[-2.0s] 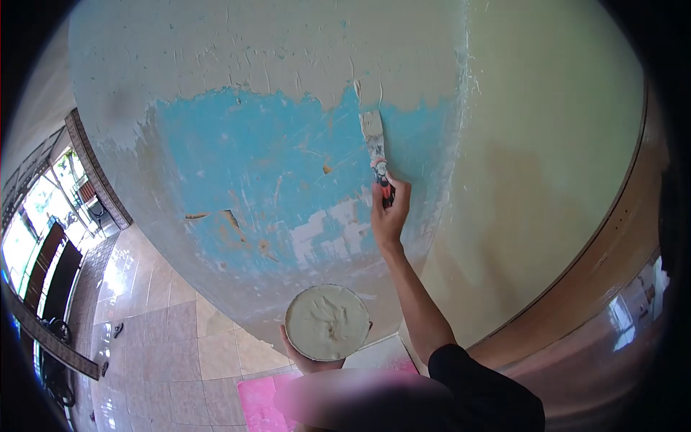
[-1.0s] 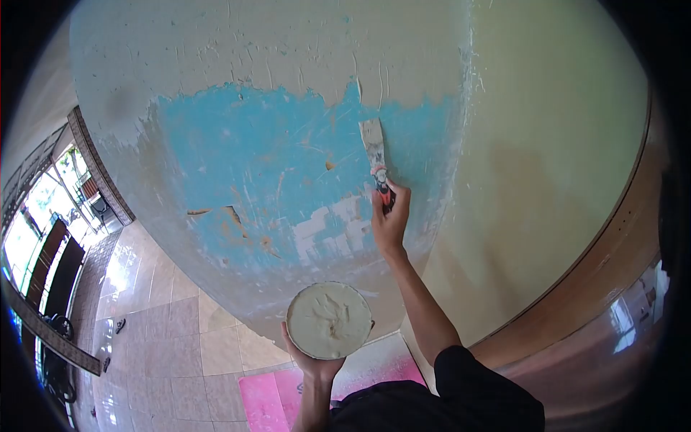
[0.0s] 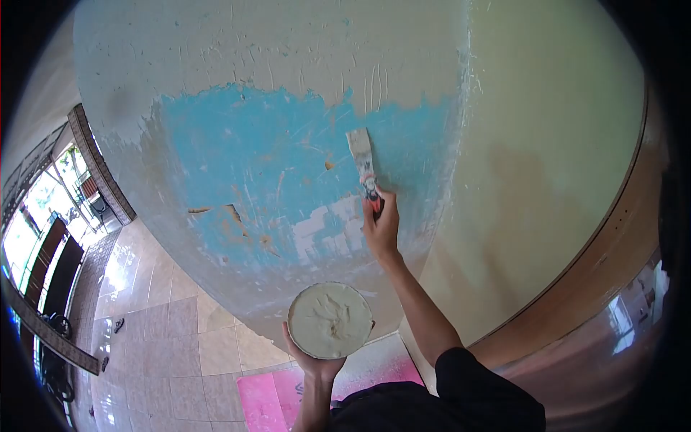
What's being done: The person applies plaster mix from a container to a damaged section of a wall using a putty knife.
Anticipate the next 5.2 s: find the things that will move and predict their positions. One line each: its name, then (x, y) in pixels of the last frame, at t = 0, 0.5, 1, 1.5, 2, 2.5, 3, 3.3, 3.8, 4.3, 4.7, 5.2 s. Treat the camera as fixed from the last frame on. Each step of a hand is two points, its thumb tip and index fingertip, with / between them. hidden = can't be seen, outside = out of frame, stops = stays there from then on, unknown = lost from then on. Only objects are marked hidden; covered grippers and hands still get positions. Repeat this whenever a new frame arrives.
putty knife with red and black handle: (366, 173) (366, 164) (380, 148) (386, 144) (394, 130) (389, 110) (390, 125) (381, 172) (375, 145) (397, 246) (402, 279) (383, 314)
round container of plaster mix: (329, 321) (334, 321) (334, 322) (333, 323) hidden hidden hidden (338, 319) (341, 320) (347, 316) (356, 313) (338, 319)
right hand: (365, 198)/(376, 187) (365, 190)/(375, 177) (380, 173)/(389, 162) (383, 172)/(393, 160) (390, 156)/(400, 146) (387, 138)/(400, 129) (387, 156)/(399, 146) (379, 197)/(389, 186) (374, 172)/(385, 161) (402, 271)/(408, 255) (430, 289)/(427, 281) (409, 315)/(409, 304)

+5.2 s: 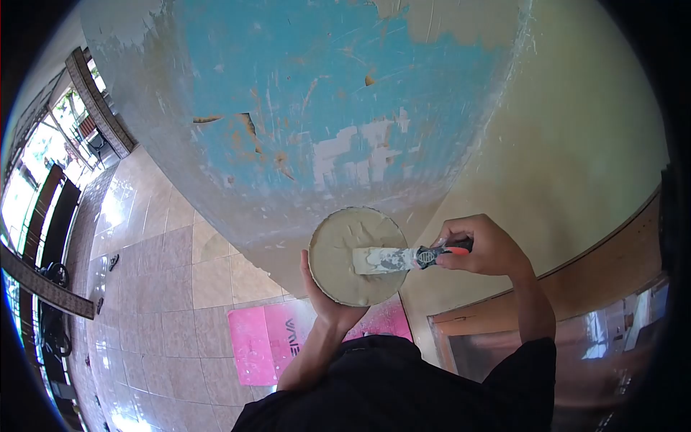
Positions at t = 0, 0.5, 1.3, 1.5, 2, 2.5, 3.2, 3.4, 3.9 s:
putty knife with red and black handle: (412, 257) (401, 265) (410, 258) (409, 256) (444, 149) (420, 84) (397, 71) (395, 93) (419, 85)
round container of plaster mix: (358, 257) (357, 256) (357, 251) (356, 251) (351, 250) (338, 249) (331, 248) (333, 248) (338, 252)
left hand: (302, 253)/(346, 230) (302, 251)/(347, 230) (304, 246)/(345, 226) (303, 245)/(346, 226) (299, 246)/(343, 224) (285, 248)/(329, 222) (277, 248)/(316, 222) (280, 247)/(320, 222) (284, 248)/(328, 223)
right hand: (441, 262)/(440, 249) (428, 265)/(429, 265) (435, 271)/(424, 281) (426, 273)/(422, 273) (439, 182)/(441, 175) (409, 108)/(426, 100) (391, 100)/(405, 91) (389, 122)/(402, 111) (408, 116)/(431, 101)

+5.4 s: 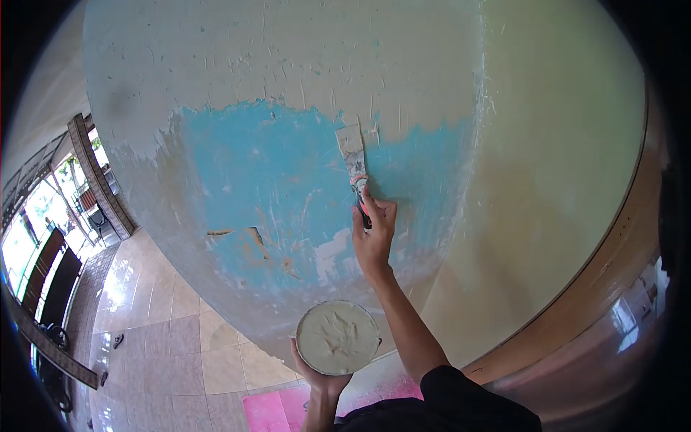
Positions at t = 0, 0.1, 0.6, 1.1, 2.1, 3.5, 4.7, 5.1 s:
putty knife with red and black handle: (357, 175) (359, 186) (376, 167) (395, 180) (394, 171) (452, 240) (379, 164) (385, 163)
round container of plaster mix: (338, 338) (339, 339) (336, 346) (338, 344) (343, 340) (348, 337) (347, 350) (346, 349)
right hand: (356, 211)/(364, 187) (359, 222)/(366, 198) (375, 202)/(390, 179) (389, 208)/(401, 192) (390, 202)/(401, 185) (449, 267)/(457, 243) (378, 196)/(390, 172) (382, 196)/(395, 172)

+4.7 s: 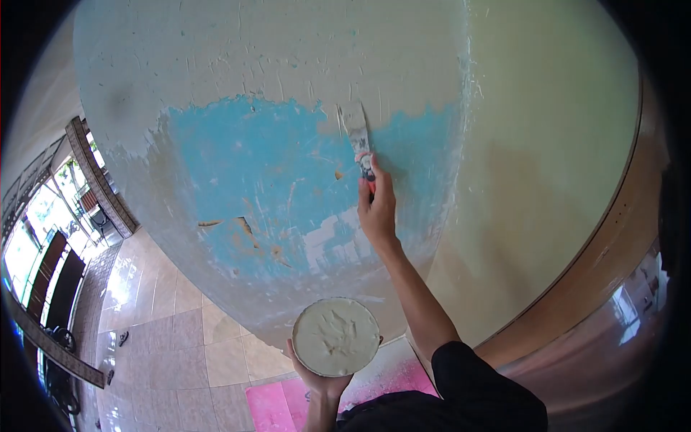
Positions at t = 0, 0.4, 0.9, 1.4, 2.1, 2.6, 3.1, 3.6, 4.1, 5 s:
putty knife with red and black handle: (363, 151) (368, 150) (366, 159) (372, 160) (370, 142) (373, 141) (364, 133) (352, 146) (348, 153) (367, 183)
right hand: (363, 182)/(374, 159) (366, 183)/(379, 159) (362, 191)/(377, 165) (369, 189)/(383, 165) (368, 174)/(380, 150) (372, 172)/(383, 149) (363, 166)/(377, 139) (354, 183)/(365, 156) (347, 190)/(358, 162) (365, 213)/(377, 189)

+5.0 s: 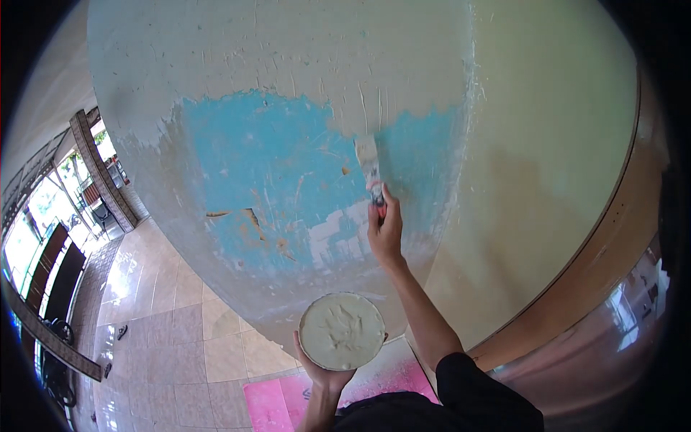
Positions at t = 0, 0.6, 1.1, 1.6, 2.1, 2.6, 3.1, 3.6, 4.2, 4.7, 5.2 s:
putty knife with red and black handle: (373, 179) (382, 169) (396, 177) (388, 214) (406, 279) (391, 336) (445, 334) (408, 301) (396, 291) (392, 293) (395, 301)
round container of plaster mix: hidden hidden hidden hidden (330, 316) (343, 317) (340, 318) (349, 333) (343, 331) (356, 331) (354, 329)
right hand: (370, 208)/(382, 185) (380, 193)/(392, 172) (393, 198)/(405, 178) (385, 236)/(394, 217) (416, 302)/(403, 287) (422, 352)/(412, 333) (456, 353)/(449, 332) (431, 310)/(427, 304) (418, 288)/(414, 276) (412, 287)/(404, 276) (416, 296)/(408, 286)

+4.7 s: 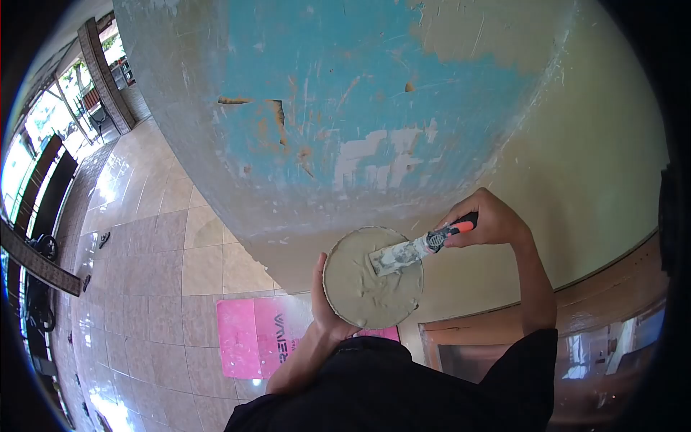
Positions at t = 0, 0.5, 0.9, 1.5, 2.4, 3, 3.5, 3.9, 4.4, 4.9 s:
putty knife with red and black handle: (425, 244) (422, 253) (424, 266) (445, 154) (244, 14) (242, 51) (243, 56) (224, 8) (216, 8) (214, 8)
round container of plaster mix: (374, 278) (372, 275) (364, 269) (317, 270) (260, 292) (250, 295) stops
left hand: (318, 256)/(370, 246) (319, 254)/(370, 243) (310, 253)/(357, 239) (261, 264)/(303, 241) (209, 288)/(248, 264) (200, 292)/(238, 267) stops
right hand: (450, 244)/(443, 228) (447, 254)/(439, 240) (448, 266)/(436, 268) (459, 181)/(440, 173) (244, 59)/(259, 30) (244, 98)/(254, 69) (246, 98)/(253, 71) (227, 53)/(237, 19) (218, 59)/(231, 25) (216, 63)/(233, 27)

